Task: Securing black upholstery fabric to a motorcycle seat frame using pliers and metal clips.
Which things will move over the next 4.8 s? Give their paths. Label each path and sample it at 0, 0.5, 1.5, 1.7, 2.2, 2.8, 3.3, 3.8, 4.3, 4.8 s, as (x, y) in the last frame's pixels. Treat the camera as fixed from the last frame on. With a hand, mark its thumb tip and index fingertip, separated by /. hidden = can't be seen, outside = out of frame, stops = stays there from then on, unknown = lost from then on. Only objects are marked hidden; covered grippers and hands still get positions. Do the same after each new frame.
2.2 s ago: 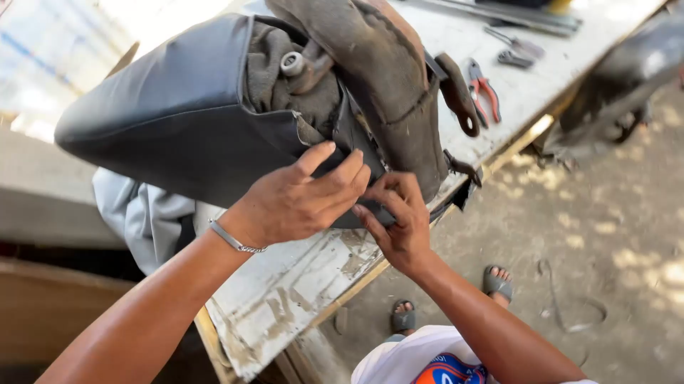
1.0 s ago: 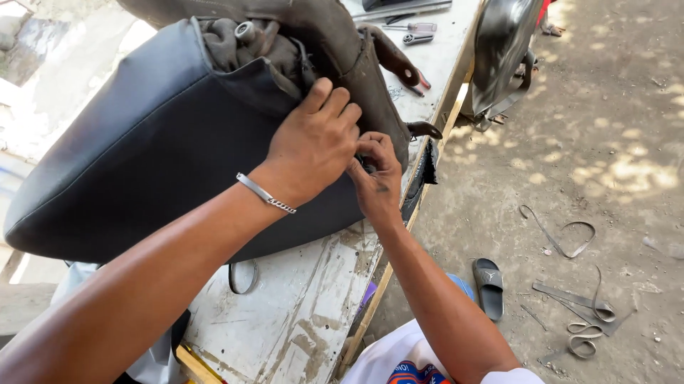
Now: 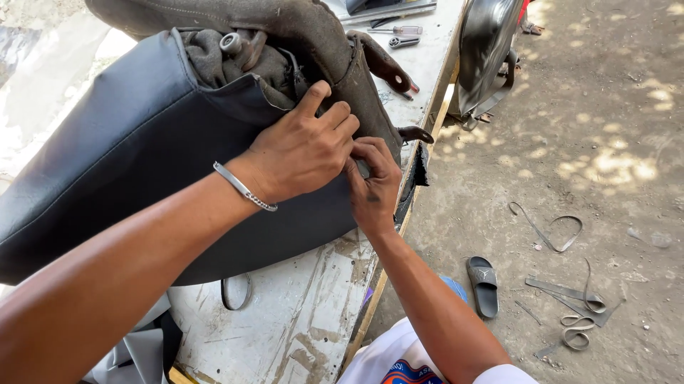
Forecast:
seat with black vinyl cover: (182, 158) (180, 162) (182, 158) (182, 158) (181, 159) (183, 159) (187, 155) (182, 161) (189, 162) (201, 107)
left hand: (342, 140)/(334, 140) (339, 148)/(332, 141) (333, 138)/(329, 142) (333, 138)/(328, 142) (325, 146)/(325, 147) (315, 123)/(325, 136) (336, 140)/(329, 146) (338, 141)/(329, 141) (333, 139)/(325, 139) (344, 154)/(344, 141)
right hand: (343, 150)/(341, 144) (344, 149)/(343, 146) (337, 156)/(338, 142) (333, 158)/(340, 145) (338, 152)/(338, 149) (344, 162)/(345, 151) (339, 161)/(345, 150) (337, 155)/(342, 152) (343, 155)/(347, 159) (411, 69)/(412, 68)

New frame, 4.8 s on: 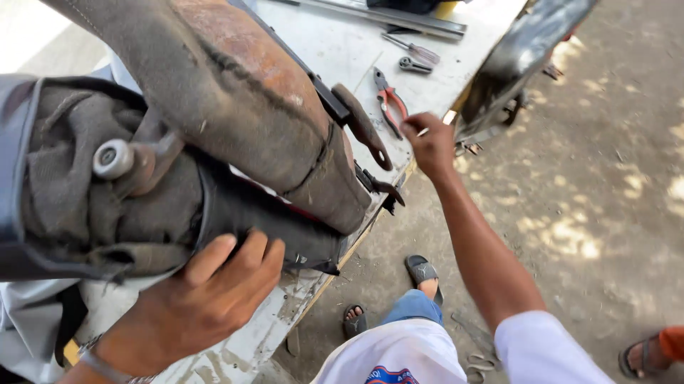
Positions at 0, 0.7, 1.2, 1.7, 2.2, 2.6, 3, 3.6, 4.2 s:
seat with black vinyl cover: (69, 197) (35, 204) (12, 272) (31, 251) (32, 249) (35, 243) (30, 252) (36, 245) (31, 254)
small metal clip: hidden hidden (279, 258) (275, 262) (268, 269) (270, 269) (278, 282) stops
left hand: (266, 279)/(276, 251) (265, 274)/(267, 250) (259, 266)/(250, 269) (254, 257)/(247, 268) (251, 259)/(246, 268) (262, 256)/(252, 258) (257, 253)/(250, 259) stops
right hand: (402, 125)/(403, 124) (426, 100)/(422, 104) (282, 271)/(275, 276) (271, 265)/(267, 275) (265, 269)/(266, 268) (270, 266)/(275, 254) (286, 260)/(293, 251) (276, 258)/(272, 258) (274, 265)/(274, 263)

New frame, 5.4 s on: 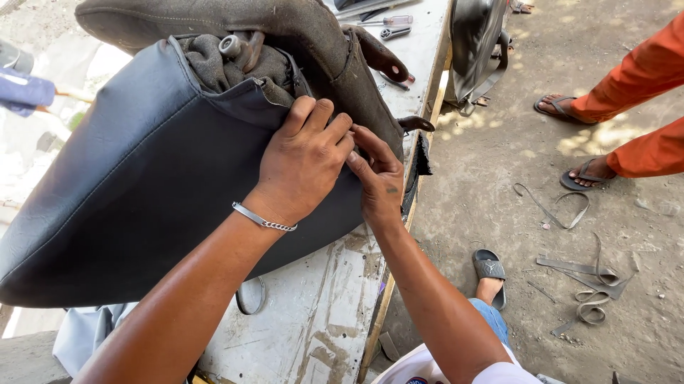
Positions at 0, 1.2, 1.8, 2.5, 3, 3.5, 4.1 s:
seat with black vinyl cover: (192, 171) (220, 151) (193, 120) (198, 170) (198, 180) (199, 172) (200, 131)
left hand: (338, 139)/(338, 140) (347, 142)/(347, 133) (357, 146)/(351, 133) (341, 124)/(338, 141) (334, 133)/(336, 149) (340, 130)/(338, 150) (354, 134)/(347, 134)
right hand: (347, 150)/(357, 127) (430, 95)/(430, 97) (384, 104)/(366, 94) (357, 145)/(351, 140) (349, 161)/(349, 145) (351, 158)/(347, 148) (396, 70)/(404, 44)

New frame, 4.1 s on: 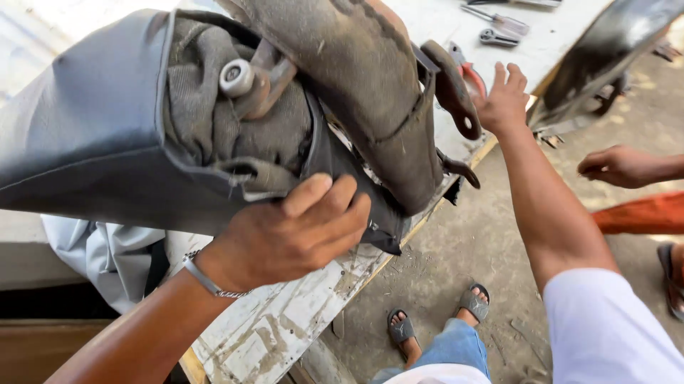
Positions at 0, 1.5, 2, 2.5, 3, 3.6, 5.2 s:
red-handled pliers: (468, 77) (409, 226) (412, 219) (415, 215) (414, 216) (512, 209) (476, 126)
seat with black vinyl cover: (171, 155) (164, 191) (158, 195) (156, 197) (164, 196) (119, 230) hidden
left hand: (363, 221)/(357, 210) (348, 199)/(338, 215) (350, 196)/(340, 216) (346, 201)/(334, 222) (352, 201)/(345, 218) (293, 292)/(305, 286) (412, 75)/(413, 65)
right hand: (473, 91)/(500, 63) (382, 299)/(414, 307) (391, 283)/(423, 277) (397, 281)/(428, 272) (401, 275)/(430, 275) (480, 248)/(492, 249) unknown

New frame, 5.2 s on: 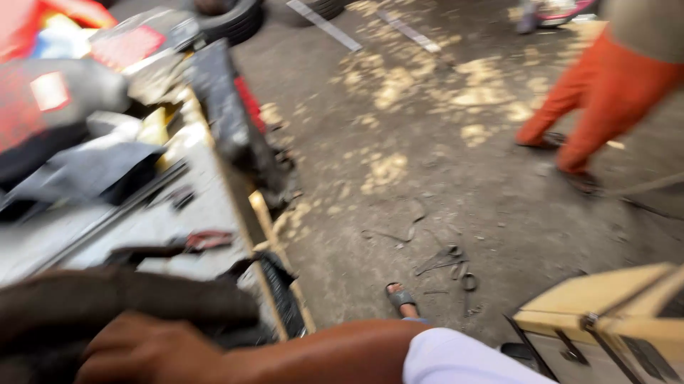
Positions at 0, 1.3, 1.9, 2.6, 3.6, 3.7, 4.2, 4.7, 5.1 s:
left hand: (101, 264)/(96, 261) outside outside/(64, 372) outside/(63, 377) (49, 376)/(47, 379) (46, 381)/(46, 364) (39, 382)/(52, 362) outside/(36, 378) outside

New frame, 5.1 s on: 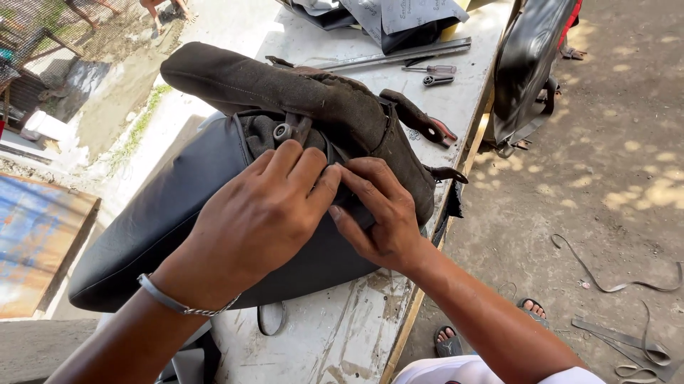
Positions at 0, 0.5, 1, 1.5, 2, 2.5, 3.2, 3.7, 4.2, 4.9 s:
seat with black vinyl cover: (224, 213) (232, 214) (226, 214) (227, 209) (223, 197) (211, 196) (213, 204) (214, 203) (207, 204) (253, 153)
left hand: (316, 178)/(316, 184) (311, 189)/(321, 187) (318, 173)/(326, 161) (313, 173)/(314, 186) (316, 170)/(322, 168) (308, 172)/(314, 167) (313, 170)/(319, 172) (315, 165)/(318, 167) (316, 172)/(331, 155) (319, 173)/(325, 168)
right hand: (335, 207)/(337, 166) (339, 206)/(340, 167) (327, 187)/(327, 183) (340, 181)/(335, 180) (328, 181)/(333, 177) (318, 183)/(319, 175) (328, 192)/(334, 157) (324, 188)/(328, 172) (326, 180)/(330, 178) (459, 82)/(458, 82)

